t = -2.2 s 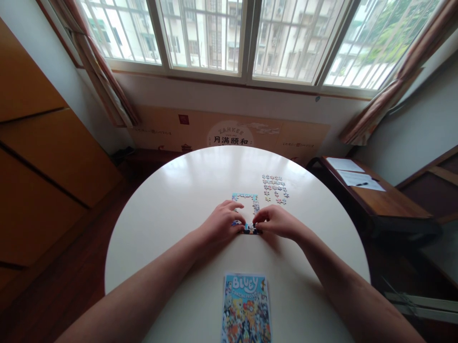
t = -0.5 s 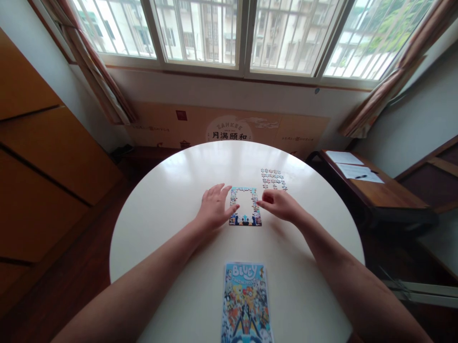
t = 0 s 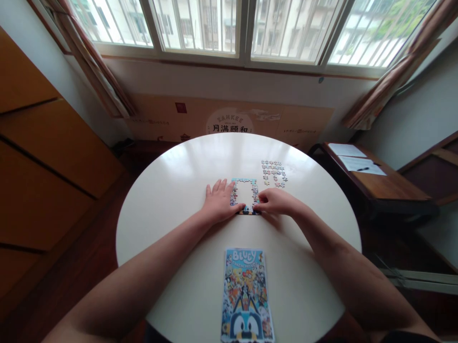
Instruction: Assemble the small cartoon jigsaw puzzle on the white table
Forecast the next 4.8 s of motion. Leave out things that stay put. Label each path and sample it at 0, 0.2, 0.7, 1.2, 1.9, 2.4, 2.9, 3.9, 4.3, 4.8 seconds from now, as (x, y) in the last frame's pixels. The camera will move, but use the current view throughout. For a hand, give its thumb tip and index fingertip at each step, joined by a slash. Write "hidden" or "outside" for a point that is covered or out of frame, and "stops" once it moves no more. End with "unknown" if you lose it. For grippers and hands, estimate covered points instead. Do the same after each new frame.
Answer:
dark blue patterned jigsaw piece: (285, 179) (285, 179) (285, 179) (285, 179) (285, 179) (285, 179) (285, 179) (285, 179) (285, 180) (264, 188)
left hand: (244, 204)/(234, 183) (244, 200)/(235, 182) (224, 179)/(220, 172) (218, 187)/(217, 176) (218, 185)/(219, 175) (217, 182)/(219, 173) (218, 182)/(221, 175) (218, 180)/(221, 175) (223, 182)/(227, 176) (233, 192)/(237, 190)
right hand: (255, 208)/(266, 207) (256, 206)/(269, 207) (270, 184)/(282, 194) (307, 158)/(307, 169) (296, 171)/(295, 168) (301, 177)/(301, 173) (297, 175)/(298, 174) (284, 177)/(285, 178) (288, 181)/(291, 180) (266, 189)/(264, 183)

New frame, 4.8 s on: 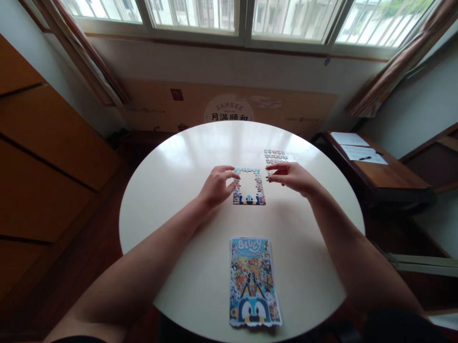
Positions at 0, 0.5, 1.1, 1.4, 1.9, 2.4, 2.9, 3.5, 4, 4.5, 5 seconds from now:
dark blue patterned jigsaw piece: (268, 177) (255, 190) (253, 192) (253, 192) (253, 192) (252, 191) (250, 189) (240, 183) (241, 187) stops
left hand: (236, 182)/(239, 180) (240, 191)/(244, 189) (241, 193)/(245, 189) (242, 195)/(246, 189) (242, 196)/(245, 189) (248, 193)/(250, 189) (249, 195)/(250, 192) (237, 185)/(237, 185) (240, 190)/(240, 190) stops
right hand: (269, 179)/(267, 173) (257, 191)/(253, 190) (256, 192)/(251, 191) (257, 192)/(251, 192) (258, 192)/(250, 191) (252, 191)/(250, 184) (249, 188)/(252, 186) (248, 188)/(245, 184) (246, 191)/(243, 190) stops

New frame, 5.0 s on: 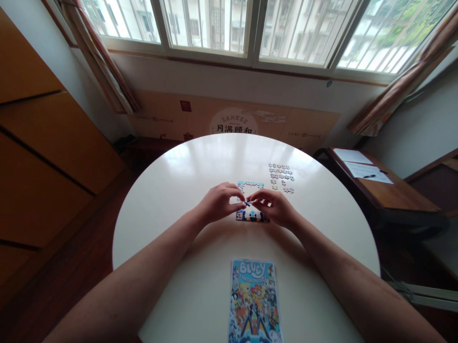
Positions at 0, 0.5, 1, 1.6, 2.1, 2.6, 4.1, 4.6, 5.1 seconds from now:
left hand: (246, 207)/(245, 205) (247, 207)/(244, 206) (250, 209)/(247, 209) (240, 209)/(243, 192) (240, 212)/(242, 197) (240, 212)/(242, 198) (228, 199)/(244, 204) (219, 192)/(226, 198) (218, 199)/(221, 201)
right hand: (253, 205)/(249, 203) (251, 205)/(248, 205) (254, 210)/(249, 209) (255, 212)/(252, 214) (251, 210)/(247, 212) (251, 211)/(246, 215) (295, 182)/(287, 175) (308, 180)/(297, 175) (315, 178)/(309, 171)

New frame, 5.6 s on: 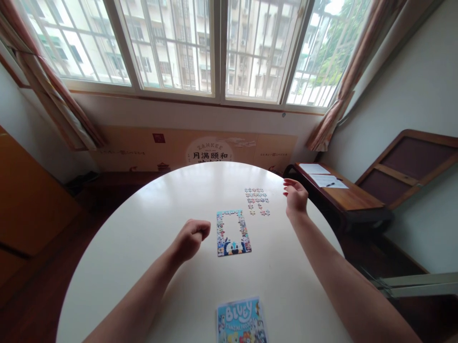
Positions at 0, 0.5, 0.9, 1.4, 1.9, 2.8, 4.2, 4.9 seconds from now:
multicolored jigsaw piece: (263, 200) (263, 200) (262, 199) (262, 200) (260, 197) (239, 240) stops
left hand: (197, 241)/(196, 239) (204, 234)/(197, 237) (204, 234)/(197, 238) (204, 234)/(197, 239) (206, 236)/(199, 239) (221, 246)/(210, 247) (224, 234)/(217, 214) (224, 233)/(217, 216)
right hand: (287, 188)/(282, 180) (267, 200)/(263, 199) (264, 201)/(261, 200) (265, 203)/(264, 200) (261, 203)/(264, 201) (243, 240)/(239, 240) (248, 254)/(257, 249) (247, 253)/(257, 249)

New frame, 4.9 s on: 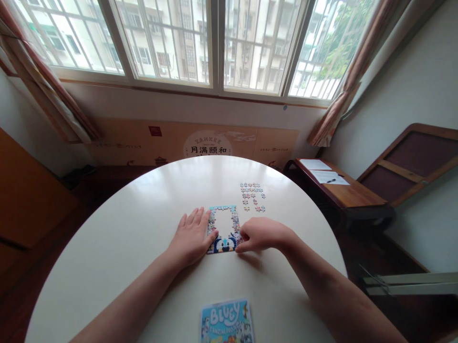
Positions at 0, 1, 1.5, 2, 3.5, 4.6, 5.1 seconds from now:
left hand: (215, 230)/(210, 213) (203, 217)/(207, 202) unknown
right hand: (238, 252)/(249, 248) (263, 199)/(259, 199) (267, 195)/(261, 193) (272, 191)/(265, 187) (272, 191)/(265, 184) (248, 188)/(246, 186) (248, 188)/(246, 187)

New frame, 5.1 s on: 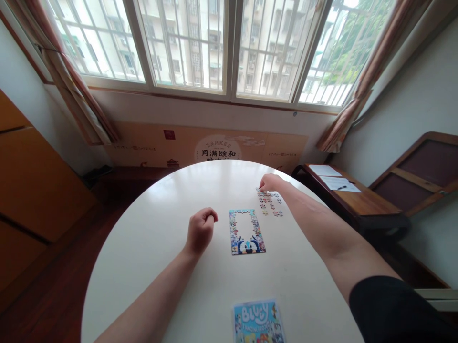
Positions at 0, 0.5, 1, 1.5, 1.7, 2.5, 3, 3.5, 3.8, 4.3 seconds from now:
right hand: (263, 192)/(261, 190) (266, 181)/(266, 182) (306, 176)/(297, 191) (304, 190)/(297, 197) (300, 190)/(294, 198) (286, 191)/(283, 191) (289, 193)/(285, 192) (285, 193)/(279, 190) stops

